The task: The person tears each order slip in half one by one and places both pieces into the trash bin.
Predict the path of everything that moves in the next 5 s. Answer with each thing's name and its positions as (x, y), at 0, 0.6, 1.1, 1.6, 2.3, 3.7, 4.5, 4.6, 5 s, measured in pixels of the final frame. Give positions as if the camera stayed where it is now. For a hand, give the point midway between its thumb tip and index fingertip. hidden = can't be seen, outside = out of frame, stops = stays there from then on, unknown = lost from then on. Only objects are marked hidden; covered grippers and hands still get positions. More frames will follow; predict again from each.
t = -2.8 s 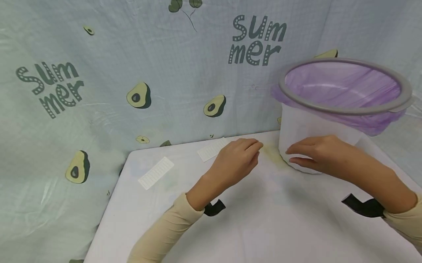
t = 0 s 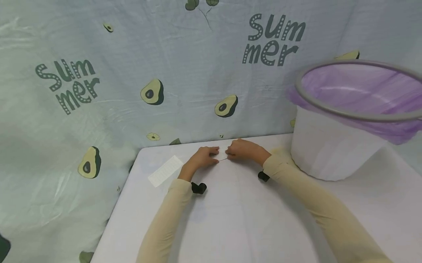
white paper order slip: (223, 152) (228, 155) (231, 161) (252, 163) hidden (284, 180) (296, 167) (296, 169) (289, 185)
left hand: (217, 157) (216, 153) (221, 152) (229, 157) (237, 161) (241, 158) (245, 157) stops
right hand: (226, 156) (228, 154) (231, 153) (235, 158) (242, 162) (246, 158) (250, 157) stops

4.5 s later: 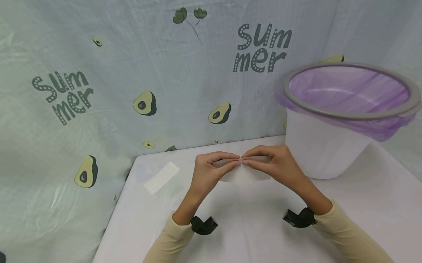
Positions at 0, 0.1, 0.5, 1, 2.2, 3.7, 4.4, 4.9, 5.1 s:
white paper order slip: (242, 172) (242, 172) (242, 174) (244, 176) (235, 172) (247, 164) (273, 146) (288, 130) (293, 120)
torn half of white slip: hidden hidden hidden hidden (265, 173) (288, 166) (315, 157) (324, 137) (327, 126)
left hand: (237, 162) (236, 162) (234, 160) (236, 163) (233, 159) (247, 150) (273, 132) (288, 114) (295, 105)
right hand: (242, 162) (242, 161) (241, 160) (247, 163) (259, 160) (274, 157) (304, 148) (320, 127) (321, 120)

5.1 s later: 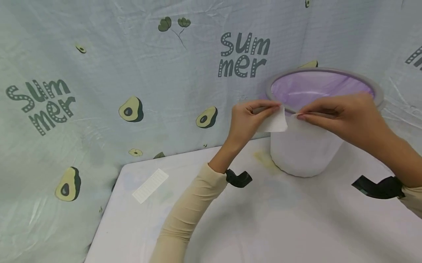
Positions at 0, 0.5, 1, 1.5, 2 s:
white paper order slip: (274, 121) (277, 102) (278, 92) (277, 83) (280, 81)
torn half of white slip: (305, 126) (307, 127) (318, 96) (328, 87) (324, 80)
left hand: (276, 107) (283, 87) (288, 76) (286, 67) (285, 66)
right hand: (299, 120) (294, 123) (307, 87) (311, 78) (306, 75)

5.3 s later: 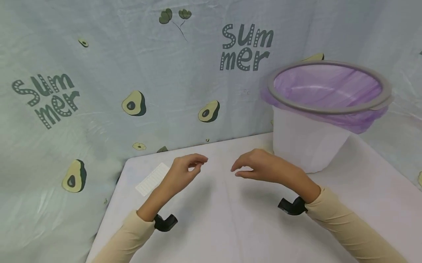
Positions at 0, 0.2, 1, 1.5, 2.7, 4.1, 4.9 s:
white paper order slip: (152, 179) (152, 179) (152, 179) (152, 179) (153, 177) (174, 173) (196, 166)

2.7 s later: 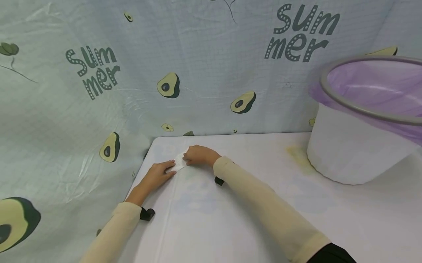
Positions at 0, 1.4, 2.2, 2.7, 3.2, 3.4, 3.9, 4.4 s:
white paper order slip: (179, 162) (203, 163) (229, 160) (241, 161) (247, 159) (249, 158) (255, 158) (261, 157)
left hand: (173, 167) (196, 156) (221, 150) (234, 149) (241, 144) (242, 143) (246, 143) (251, 145)
right hand: (184, 164) (202, 156) (226, 149) (237, 149) (246, 145) (247, 144) (254, 145) (265, 146)

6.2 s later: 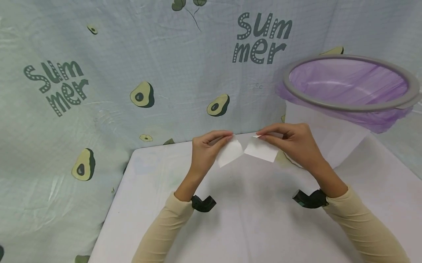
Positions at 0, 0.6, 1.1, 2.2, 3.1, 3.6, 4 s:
white paper order slip: (230, 153) (241, 147) (251, 143) (262, 117) (279, 95) (280, 89) (287, 82)
torn half of white slip: (262, 149) (275, 149) (287, 143) (327, 103) (330, 88) (330, 97) (330, 95)
left hand: (229, 136) (242, 131) (251, 125) (266, 101) (289, 76) (291, 71) (300, 63)
right hand: (258, 138) (273, 138) (286, 131) (324, 94) (320, 76) (314, 86) (313, 84)

